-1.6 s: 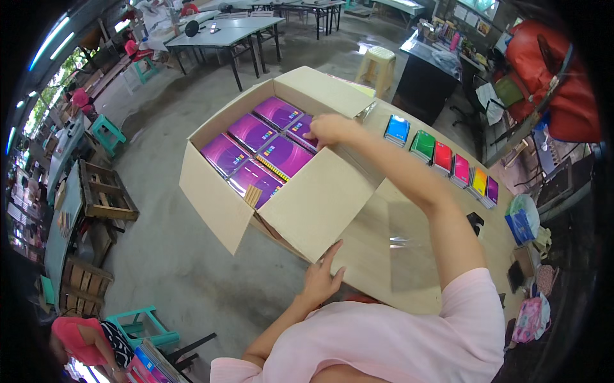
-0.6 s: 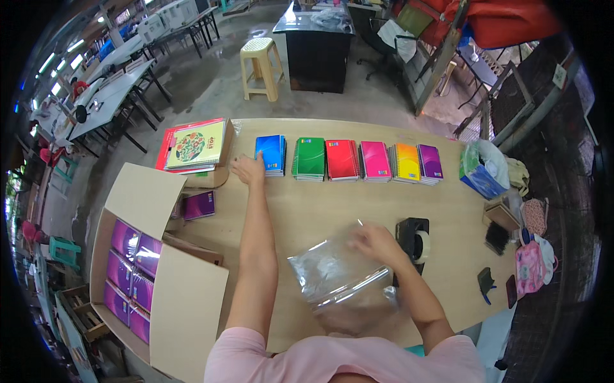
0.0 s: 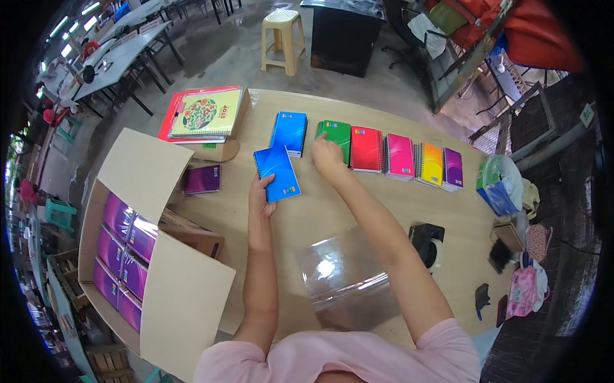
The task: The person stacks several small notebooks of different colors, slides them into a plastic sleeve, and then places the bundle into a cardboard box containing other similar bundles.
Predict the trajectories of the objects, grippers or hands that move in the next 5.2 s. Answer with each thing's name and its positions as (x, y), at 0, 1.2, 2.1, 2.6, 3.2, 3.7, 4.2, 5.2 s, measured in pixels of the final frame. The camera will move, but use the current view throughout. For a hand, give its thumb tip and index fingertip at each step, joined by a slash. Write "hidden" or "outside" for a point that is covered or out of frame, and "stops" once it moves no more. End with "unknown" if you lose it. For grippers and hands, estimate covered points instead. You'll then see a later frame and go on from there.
bundle of small spiral notebooks with a blue cover: (277, 173) (327, 223) (338, 244) (340, 235) (344, 234) (341, 248) (334, 226) (372, 275)
green spiral notebook: (335, 137) (328, 226) (355, 232) (357, 216) (361, 213) (360, 228) hidden hidden
red spiral notebook: (366, 148) (366, 141) (334, 243) (337, 234) (342, 231) (315, 225) (310, 205) (342, 248)
yellow spiral notebook: (431, 164) (431, 164) (431, 164) (431, 161) (393, 201) (341, 247) (335, 225) (361, 242)
pink spiral notebook: (399, 155) (399, 155) (399, 155) (399, 155) (399, 155) (399, 155) (397, 156) (367, 277)
purple spiral notebook: (453, 168) (453, 168) (453, 168) (453, 168) (453, 168) (453, 168) (453, 168) (438, 160)
left hand: (273, 175)/(271, 162) (319, 214)/(321, 206) (329, 231)/(337, 229) (333, 225)/(336, 217) (339, 219)/(339, 209) (340, 253)/(339, 232) (335, 228)/(333, 215) (357, 270)/(353, 254)
right hand: (308, 159)/(322, 139) (344, 162)/(362, 148) (401, 184)/(400, 170) (430, 171)/(443, 175) (399, 216)/(402, 206) (382, 249)/(389, 237) (399, 174)/(401, 159) (440, 167)/(449, 168)

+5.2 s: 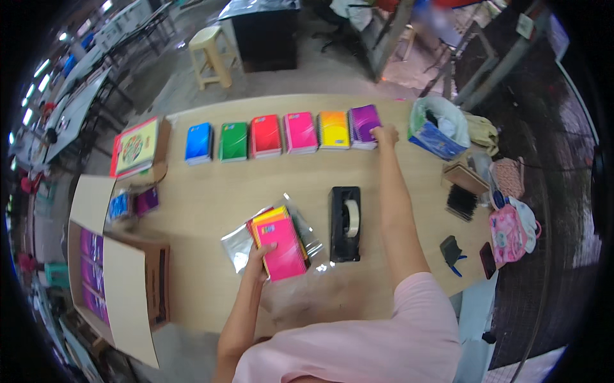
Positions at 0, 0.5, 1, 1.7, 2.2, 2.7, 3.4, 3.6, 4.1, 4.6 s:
bundle of small spiral notebooks with a blue cover: (279, 244) (270, 256) (280, 316) (297, 278) (280, 262) (283, 258) (283, 262) (275, 268) (284, 267) (286, 262)
red spiral notebook: (252, 224) (240, 235) hidden hidden hidden hidden hidden hidden hidden hidden
yellow spiral notebook: (270, 215) (254, 228) hidden hidden hidden hidden hidden hidden hidden hidden
pink spiral notebook: (282, 248) (272, 271) hidden hidden hidden hidden hidden hidden hidden hidden
purple spiral notebook: (365, 124) (281, 267) (275, 340) hidden hidden hidden hidden hidden hidden hidden
left hand: (275, 244)/(274, 230) (263, 250)/(266, 237) (280, 332)/(281, 301) (282, 298)/(270, 251) (288, 270)/(269, 240) (288, 269)/(272, 240) (279, 273)/(269, 252) (277, 285)/(254, 252) (257, 290)/(235, 250) (259, 286)/(239, 251)
right hand: (371, 130)/(384, 129) (304, 256)/(304, 239) (315, 289)/(288, 300) (308, 287)/(318, 259) (282, 276)/(303, 238) (293, 261)/(297, 243) (295, 262)/(293, 249) (275, 271)/(288, 248) (272, 266)/(282, 246) (275, 261)/(286, 237)

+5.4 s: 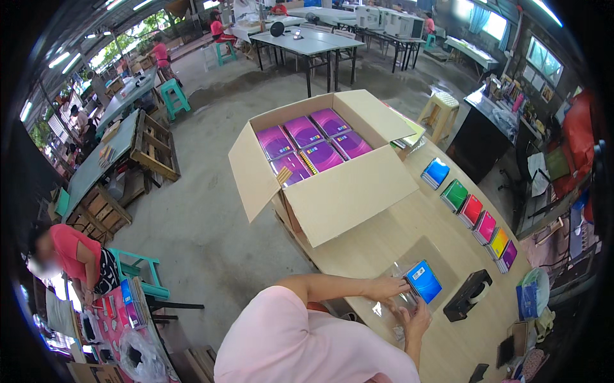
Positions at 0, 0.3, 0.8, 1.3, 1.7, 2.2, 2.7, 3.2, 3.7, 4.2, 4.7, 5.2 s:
clear plastic wrapping sheet: (408, 287) (409, 286) (409, 289) (421, 290) (426, 285) (426, 279) (424, 280) (423, 272) (427, 277) (420, 281) stops
left hand: (397, 300)/(406, 290) (400, 295)/(400, 291) (411, 288)/(413, 284) (418, 292)/(419, 289) (411, 243)/(415, 238) (406, 312)/(424, 296) (401, 316)/(419, 298) unknown
right hand: (405, 308)/(412, 306) (416, 312)/(419, 311) (398, 308)/(405, 299) (437, 303)/(441, 299) (441, 298)/(444, 303) (440, 275)/(442, 278) (422, 268)/(423, 277) (442, 268)/(442, 267) (439, 270)/(441, 267) (424, 281)/(423, 277) (418, 287)/(418, 284) (409, 294)/(416, 284)

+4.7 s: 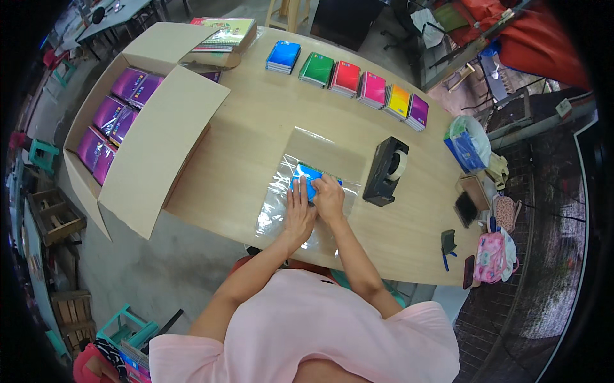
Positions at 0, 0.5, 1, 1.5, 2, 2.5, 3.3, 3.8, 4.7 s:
bundle of small spiral notebooks with a blue cover: (313, 184) (313, 186) (313, 187) (317, 188) (316, 187) (308, 190) (319, 200) (311, 200) (316, 197)
clear plastic wrapping sheet: (313, 184) (313, 187) (314, 187) (318, 188) (315, 186) (308, 189) (318, 196) (312, 196) (317, 194)
left hand: (312, 211)/(315, 194) (298, 219)/(303, 199) (296, 201)/(303, 190) (299, 201)/(305, 190) (300, 202)/(305, 187) (317, 206)/(304, 189) (293, 218)/(305, 199) (285, 211)/(321, 206) (322, 203)/(314, 198)
right hand: (317, 188)/(314, 185) (311, 201)/(312, 187) (371, 190)/(373, 187) (380, 201)/(376, 203) (317, 196)/(342, 169) (309, 196)/(323, 166) (347, 211)/(336, 197) (327, 195)/(321, 188) (322, 188)/(330, 148)

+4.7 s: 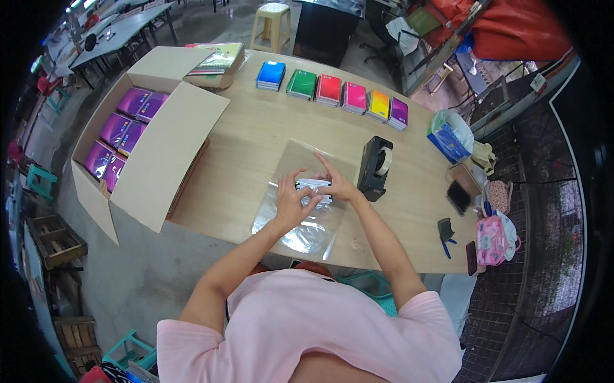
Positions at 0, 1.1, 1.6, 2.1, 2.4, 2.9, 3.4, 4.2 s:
left hand: (318, 199)/(311, 195) (310, 200)/(312, 191) (307, 199)/(309, 193) (308, 198)/(310, 193) (311, 196)/(309, 172) (311, 213)/(305, 177) (297, 206)/(309, 179) (309, 217)/(304, 197)
right hand: (317, 187)/(320, 151) (320, 207)/(319, 194) (377, 188)/(377, 192) (328, 191)/(345, 181) (321, 201)/(352, 194) (320, 211)/(328, 187) (345, 207)/(353, 177) (336, 207)/(341, 194)

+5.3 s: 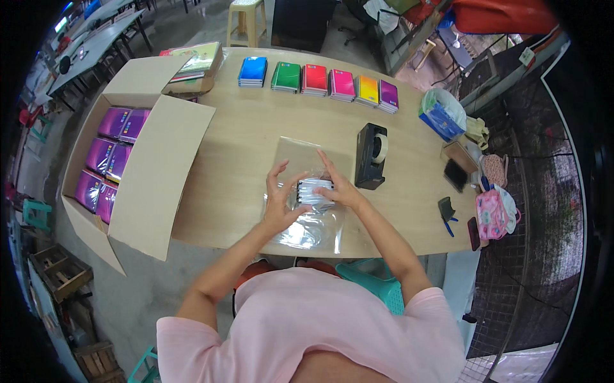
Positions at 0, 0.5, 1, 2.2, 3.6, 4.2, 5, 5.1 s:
bundle of small spiral notebooks with a blue cover: (315, 192) (315, 195) (315, 196) (317, 200) (88, 178) (78, 207) stops
clear plastic wrapping sheet: (315, 192) (315, 195) (315, 196) (317, 200) (88, 178) (78, 207) stops
left hand: (316, 205)/(316, 191) (316, 198)/(306, 184) (310, 201)/(310, 190) (316, 207)/(312, 193) (238, 245)/(215, 221) (256, 193)/(249, 179) (253, 74)/(242, 71) (253, 71)/(242, 67)
right hand: (315, 194)/(321, 151) (318, 183)/(320, 165) (322, 210)/(320, 206) (321, 208)/(322, 220) (88, 185)/(94, 160) (90, 203)/(85, 189) (290, 100)/(287, 94) (287, 80)/(281, 76)

